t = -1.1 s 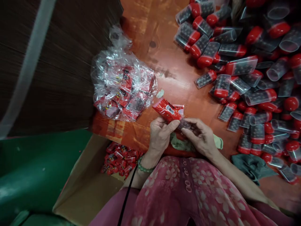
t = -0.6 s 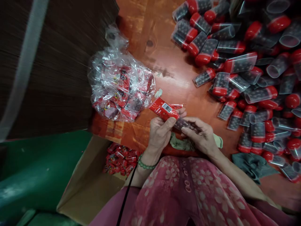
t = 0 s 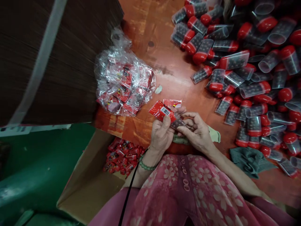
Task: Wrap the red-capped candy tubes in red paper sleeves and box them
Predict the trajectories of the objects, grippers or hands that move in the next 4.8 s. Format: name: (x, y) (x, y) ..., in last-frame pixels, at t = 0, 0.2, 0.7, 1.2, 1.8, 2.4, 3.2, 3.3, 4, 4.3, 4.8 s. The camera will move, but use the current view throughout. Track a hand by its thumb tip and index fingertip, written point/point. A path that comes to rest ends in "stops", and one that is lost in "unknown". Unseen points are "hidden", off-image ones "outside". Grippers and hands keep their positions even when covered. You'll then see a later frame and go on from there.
red-capped candy tube: (177, 122) (178, 122) (159, 138) hidden hidden hidden hidden hidden hidden hidden hidden
red printed sleeve: (162, 112) (170, 117) (155, 136) hidden hidden hidden hidden hidden hidden hidden hidden
red-capped candy tube: (224, 105) (224, 105) (224, 105) (224, 105) (224, 105) (219, 104) (195, 119) (195, 122) (191, 126) (189, 124) (192, 122)
red printed sleeve: (173, 104) (173, 104) (173, 104) (173, 106) (178, 102) (174, 102) (178, 118) (178, 121) (181, 125) (175, 124) (174, 119)
left hand: (170, 115)/(177, 112) (177, 121)/(184, 121) (166, 139)/(168, 139) (136, 146)/(130, 131) (174, 112)/(180, 108) (175, 109)/(177, 106) (182, 122)/(181, 122) (183, 125)/(181, 125) (186, 130)/(186, 128) (183, 128)/(183, 117) (167, 124)/(175, 114)
right hand: (178, 128)/(182, 118) (177, 132)/(185, 124) (164, 151)/(172, 142) (180, 116)/(177, 110) (179, 113)/(176, 111) (213, 107)/(224, 95) (198, 124)/(194, 116) (198, 126)/(191, 120) (197, 129)/(186, 129) (189, 128)/(185, 125) (188, 124)/(185, 116)

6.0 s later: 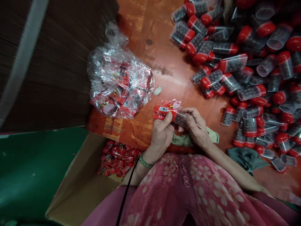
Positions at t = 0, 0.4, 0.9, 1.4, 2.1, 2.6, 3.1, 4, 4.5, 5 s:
red-capped candy tube: (180, 118) (179, 121) (177, 123) (172, 126) (159, 140) hidden hidden hidden hidden hidden
red printed sleeve: (165, 113) (161, 116) (162, 112) (162, 120) (154, 140) hidden hidden hidden hidden hidden
red-capped candy tube: (212, 79) (212, 79) (212, 79) (212, 79) (212, 79) (212, 79) (212, 79) (205, 101) (193, 124) (189, 129)
red printed sleeve: (171, 104) (171, 104) (171, 104) (171, 104) (171, 104) (170, 109) (175, 104) (172, 109) (180, 125) (177, 129)
left hand: (173, 112)/(178, 113) (172, 114)/(175, 111) (174, 118)/(180, 113) (170, 121)/(181, 115) (164, 141)/(167, 140) (116, 153)/(89, 156) (167, 114)/(174, 106) (173, 114)/(172, 115) (179, 127)/(177, 127) (180, 130)/(178, 131)
right hand: (185, 118)/(180, 114) (181, 128)/(181, 120) (180, 131)/(179, 124) (177, 134)/(180, 128) (163, 152)/(167, 139) (175, 115)/(172, 111) (177, 114)/(176, 111) (203, 107)/(198, 100) (195, 129)/(186, 122) (189, 132)/(180, 127)

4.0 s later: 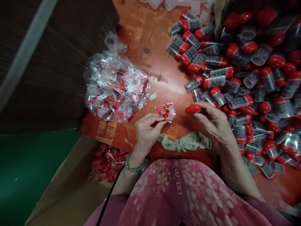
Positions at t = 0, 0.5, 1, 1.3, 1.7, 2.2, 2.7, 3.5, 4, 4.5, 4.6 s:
red-capped candy tube: (196, 109) (184, 131) (181, 135) (182, 134) (182, 134) (182, 137) (182, 136) (184, 135) (183, 133) (182, 130) (182, 131)
red printed sleeve: (165, 116) (170, 132) (168, 135) (165, 136) (164, 136) (164, 137) (167, 139) (169, 135) (171, 134) (173, 135) (173, 135)
left hand: (166, 120)/(166, 121) (171, 133)/(169, 133) (172, 136)/(170, 136) (173, 138)/(170, 137) (173, 137)/(170, 138) (174, 138)/(170, 140) (174, 139)/(164, 146) (178, 139)/(172, 145) (180, 141)/(175, 141) (182, 138)/(176, 141) (182, 138)/(177, 140)
right hand: (194, 115)/(189, 108) (186, 135)/(178, 128) (181, 138)/(172, 133) (179, 139)/(175, 137) (180, 140)/(170, 133) (183, 145)/(170, 135) (180, 138)/(174, 134) (178, 141)/(173, 132) (178, 141)/(173, 132) (178, 132)/(173, 125) (181, 128)/(176, 122)

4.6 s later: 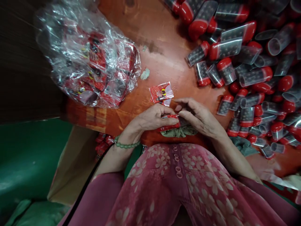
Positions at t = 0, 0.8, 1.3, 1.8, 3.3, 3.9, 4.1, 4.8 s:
red-capped candy tube: (182, 116) (185, 104) (176, 106) (173, 106) hidden hidden hidden hidden
red printed sleeve: (170, 122) (165, 100) (158, 93) (156, 97) hidden hidden hidden hidden
red-capped candy tube: (225, 104) (225, 104) (225, 104) (225, 104) (225, 104) (225, 104) (226, 105) (221, 99)
light green cloth: (182, 131) (182, 131) (182, 131) (182, 131) (179, 128) (191, 124) (182, 128) (182, 128)
left hand: (182, 124)/(176, 125) (168, 111)/(171, 107) (169, 105)/(168, 101) (172, 106)/(177, 100) unknown
right hand: (180, 113)/(174, 105) (190, 106)/(188, 101) (175, 112)/(178, 105) (176, 110)/(175, 104) (193, 132)/(186, 123) (202, 127)/(205, 126) (221, 115)/(229, 109) (218, 103)/(224, 95)

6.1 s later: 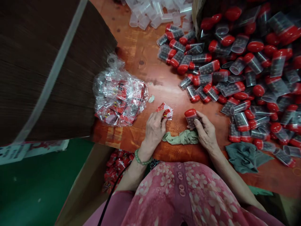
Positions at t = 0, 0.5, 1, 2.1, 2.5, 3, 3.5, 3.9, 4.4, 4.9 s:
red-capped candy tube: (192, 119) (190, 117) (183, 132) (182, 127) (181, 139) (184, 140) (182, 142) (178, 139) (180, 135) (177, 123)
red printed sleeve: (164, 111) (163, 113) (170, 133) (167, 133) (167, 141) (170, 143) (171, 144) (167, 142) (169, 138) (161, 123)
left hand: (166, 117)/(166, 113) (164, 122)/(166, 122) (171, 138)/(170, 137) (168, 137)/(166, 135) (172, 143)/(171, 141) (175, 144)/(174, 144) (176, 146)/(175, 146) (173, 144)/(174, 143) (175, 138)/(176, 134) (160, 134)/(163, 124)
right hand: (194, 121)/(192, 112) (194, 120)/(189, 110) (191, 135)/(177, 129) (186, 128)/(179, 125) (183, 140)/(177, 138) (185, 139)/(177, 138) (180, 139)/(175, 142) (177, 137)/(171, 137) (177, 139)/(171, 135) (174, 123)/(170, 119)

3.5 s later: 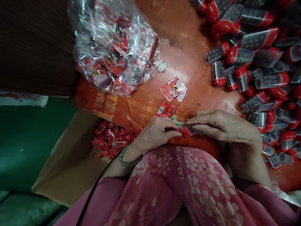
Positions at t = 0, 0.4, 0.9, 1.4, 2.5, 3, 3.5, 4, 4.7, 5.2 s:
red-capped candy tube: (190, 131) (187, 126) (190, 122) (192, 107) (185, 103) (177, 104) (138, 126) hidden hidden hidden
red printed sleeve: (175, 129) (171, 126) (175, 122) (173, 101) (167, 90) (167, 99) (133, 126) hidden hidden hidden
red printed sleeve: (166, 110) (166, 110) (166, 110) (166, 110) (166, 110) (166, 110) (166, 110) (164, 113) (166, 110) (178, 112)
left hand: (182, 134)/(180, 133) (180, 131)/(181, 130) (185, 125)/(185, 120) (176, 118)/(176, 105) (178, 100)/(179, 103) (177, 102)/(182, 106) (137, 128)/(142, 125) unknown
right hand: (194, 128)/(184, 129) (190, 124)/(181, 122) (188, 126)/(181, 120) (191, 107)/(184, 101) (179, 110)/(181, 94) (174, 114)/(177, 101) (155, 136)/(151, 121) (165, 114)/(165, 111) (169, 113)/(168, 108) (181, 114)/(182, 119)

